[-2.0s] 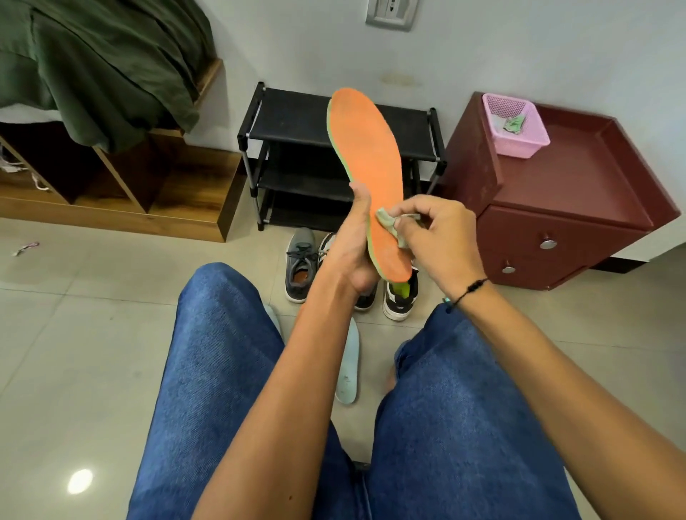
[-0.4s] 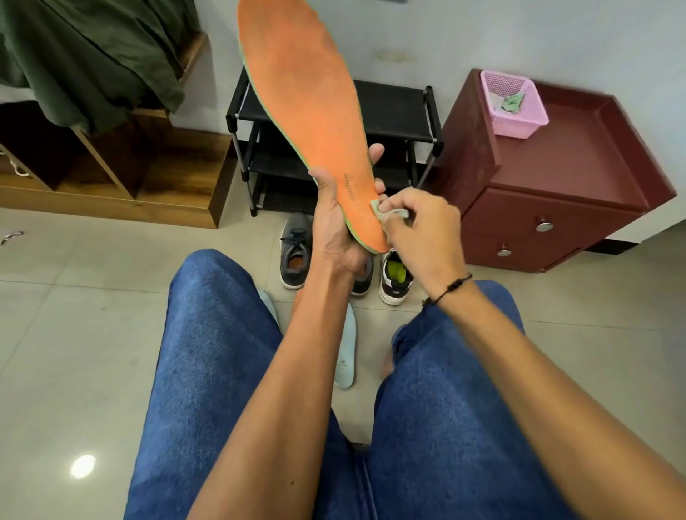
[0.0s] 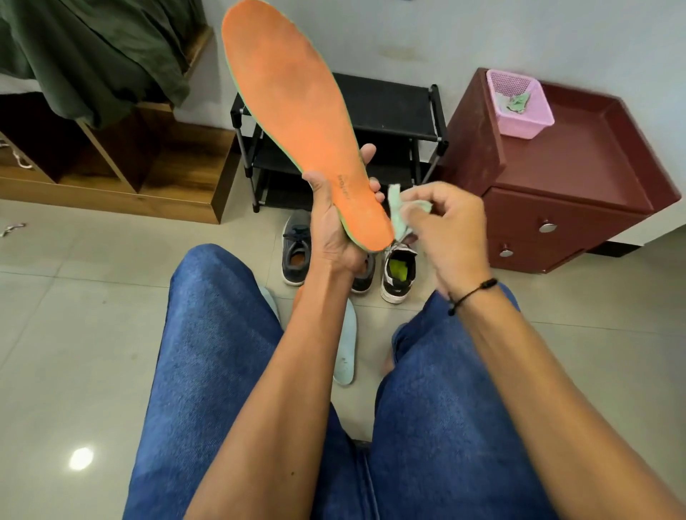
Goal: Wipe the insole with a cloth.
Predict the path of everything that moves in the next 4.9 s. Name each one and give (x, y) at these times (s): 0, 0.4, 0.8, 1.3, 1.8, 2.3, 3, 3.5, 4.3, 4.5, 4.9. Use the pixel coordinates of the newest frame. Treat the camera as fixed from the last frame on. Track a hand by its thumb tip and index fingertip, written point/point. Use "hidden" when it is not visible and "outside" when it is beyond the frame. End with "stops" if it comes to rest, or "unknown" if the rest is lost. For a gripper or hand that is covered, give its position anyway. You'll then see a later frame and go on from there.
orange insole: (324, 121) (320, 124) (316, 127) (331, 129) (341, 136) (337, 138) (306, 129) (307, 125) (367, 138) (374, 121) (373, 192)
small pale green cloth: (401, 211) (377, 217) (351, 218) (355, 206) (382, 188) (409, 185) (414, 191) (425, 191) (364, 202) (372, 177) (376, 180)
right hand: (407, 211)/(398, 197) (384, 208)/(380, 217) (358, 216)/(346, 219) (362, 199)/(359, 204) (397, 182)/(388, 181) (419, 181)/(410, 178) (423, 190)/(414, 187) (434, 184)/(426, 186) (371, 197)/(364, 203) (382, 166)/(379, 178) (386, 180)/(375, 177)

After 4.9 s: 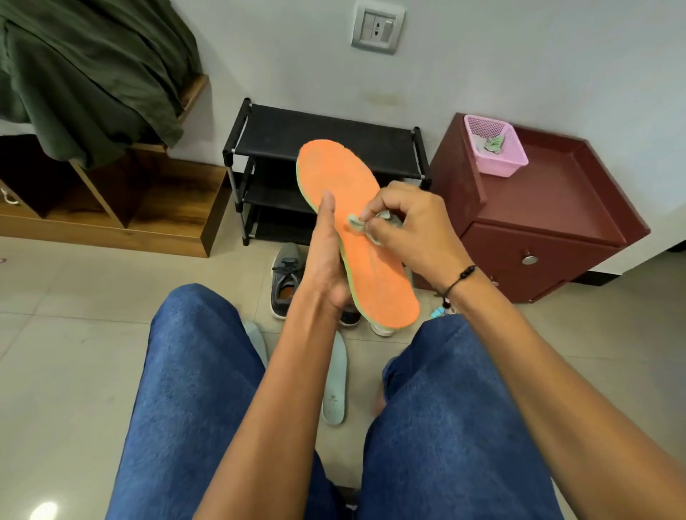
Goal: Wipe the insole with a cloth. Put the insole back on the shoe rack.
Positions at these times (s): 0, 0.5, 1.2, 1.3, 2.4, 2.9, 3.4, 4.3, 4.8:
orange insole: (359, 238) (350, 189) (352, 220) (365, 227) (362, 388) (370, 396) (375, 377) stops
small pale green cloth: (362, 224) (346, 209) (353, 198) (377, 181) (381, 356) (385, 375) (396, 322) (505, 146) hidden
left hand: (333, 193)/(392, 203) (327, 201)/(369, 214) (332, 198)/(377, 217) (334, 202)/(388, 227) (348, 370)/(355, 364) (373, 380)/(368, 385) (375, 325)/(379, 320) (484, 141)/(496, 137) (475, 150)/(484, 145)
right hand: (372, 224)/(361, 222) (354, 199)/(353, 203) (362, 193)/(359, 198) (386, 176)/(386, 180) (380, 358)/(384, 349) (387, 366)/(390, 372) (398, 323)/(398, 319) (505, 153)/(508, 141) (492, 153)/(491, 141)

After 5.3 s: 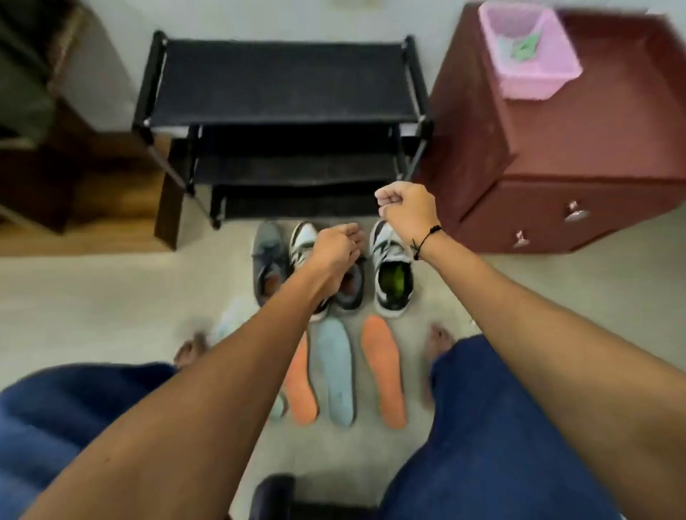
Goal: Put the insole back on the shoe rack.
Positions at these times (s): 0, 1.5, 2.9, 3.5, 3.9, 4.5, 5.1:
pale blue insole: (278, 407) (240, 354) (241, 169) (231, 143) (231, 142) (233, 137) (235, 136)
pale blue insole: (337, 370) (336, 349) (309, 180) (284, 147) (280, 139) (292, 136) (289, 136)
left hand: (351, 249)/(369, 230) (273, 385)/(249, 405) (265, 206)/(243, 210) (249, 165)/(234, 173) (247, 166)/(220, 169) (250, 160)/(219, 159) (258, 162)/(217, 154)
right hand: (387, 206)/(376, 196) (328, 398)/(357, 386) (301, 214)/(330, 206) (274, 172)/(296, 162) (267, 160)/(295, 147) (277, 158)/(312, 139) (270, 160)/(309, 138)

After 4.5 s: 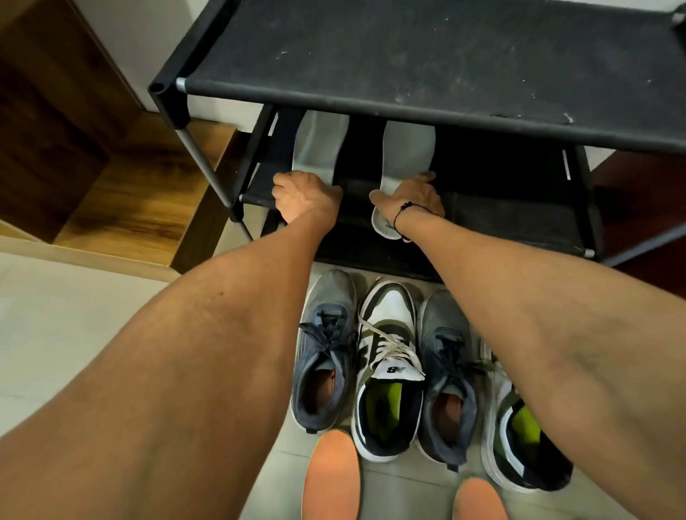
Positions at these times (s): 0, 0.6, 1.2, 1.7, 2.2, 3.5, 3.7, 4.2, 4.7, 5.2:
orange insole: (479, 502) (479, 502) (479, 502) (479, 502) (479, 502) outside outside (511, 400) (557, 209) (547, 185)
orange insole: (332, 480) (332, 480) (332, 480) (332, 480) (332, 480) outside outside (403, 417) (474, 184) (477, 170)
pale blue insole: (317, 148) (321, 146) (320, 153) (318, 170) stops
pale blue insole: (405, 161) (403, 160) (405, 161) (406, 185) stops
left hand: (333, 187)/(286, 178) (343, 192)/(285, 170) (332, 203)/(293, 178) (334, 212)/(285, 175) outside outside outside outside/(357, 510) (490, 243)/(451, 234) (496, 206)/(471, 200)
right hand: (374, 191)/(435, 170) (365, 192)/(433, 167) (373, 207)/(430, 181) (375, 222)/(436, 195) outside outside outside outside (552, 268)/(605, 265) (529, 222)/(577, 213)

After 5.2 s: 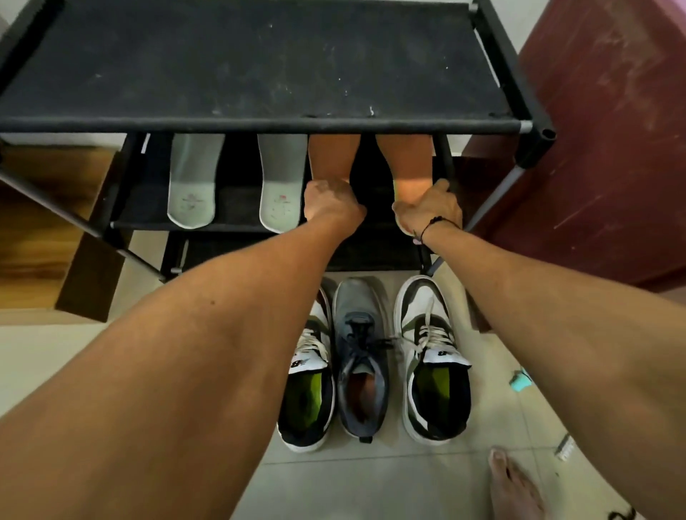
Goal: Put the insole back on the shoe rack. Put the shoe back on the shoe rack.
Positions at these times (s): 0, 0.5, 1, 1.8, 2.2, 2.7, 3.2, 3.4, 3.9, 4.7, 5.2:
orange insole: (409, 166) (406, 169) (405, 168) (410, 198) stops
orange insole: (332, 163) (335, 168) (338, 167) (336, 202) stops
white and black sneaker: (309, 375) (309, 375) (309, 375) (309, 375) (309, 375) (303, 355) (301, 448) outside outside hidden outside
white and black sneaker: (432, 359) (432, 359) (432, 359) (432, 359) (431, 360) (430, 342) (451, 426) (478, 519) outside hidden outside
left hand: (361, 194)/(342, 190) (355, 230)/(331, 206) (362, 222)/(333, 200) (362, 367)/(328, 331) (337, 504)/(313, 463) (306, 446)/(303, 420) (319, 498)/(304, 473) outside outside unknown
right hand: (395, 202)/(436, 188) (432, 211)/(425, 191) (434, 202)/(424, 194) (413, 306)/(421, 294) (438, 452)/(441, 429) (423, 431)/(425, 408) (469, 485)/(461, 454) outside outside unknown

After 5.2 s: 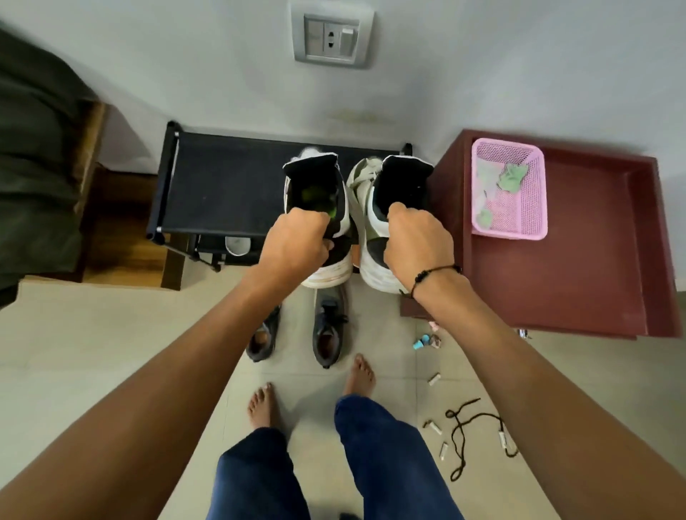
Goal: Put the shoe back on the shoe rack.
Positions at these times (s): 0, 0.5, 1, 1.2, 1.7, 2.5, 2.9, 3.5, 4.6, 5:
white and black sneaker: (317, 214) (327, 190) (326, 191) (328, 192) (330, 187) hidden hidden (357, 205) stops
white and black sneaker: (390, 220) (387, 196) (383, 197) (383, 196) (384, 194) hidden hidden (402, 206) stops
grey sneaker: (264, 335) (264, 335) (264, 335) (264, 335) (264, 335) (259, 310) (260, 309) (256, 364) (175, 182) (197, 153)
grey sneaker: (329, 325) (329, 325) (329, 325) (329, 325) (329, 325) (321, 314) (328, 312) (308, 357) (235, 176) (255, 153)
left hand: (327, 236)/(314, 233) (333, 209)/(325, 207) (328, 224)/(323, 220) (328, 229)/(323, 222) (323, 250)/(322, 226) (266, 360)/(262, 351) (263, 361)/(261, 349) (260, 362)/(262, 360) (172, 190)/(179, 180) (196, 193)/(199, 179)
right hand: (398, 236)/(395, 219) (393, 222)/(392, 208) (372, 253)/(370, 235) (374, 251)/(371, 233) (364, 248)/(362, 231) (318, 357)/(317, 347) (322, 363)/(323, 347) (304, 365)/(307, 358) (216, 166)/(222, 166) (240, 191)/(242, 178)

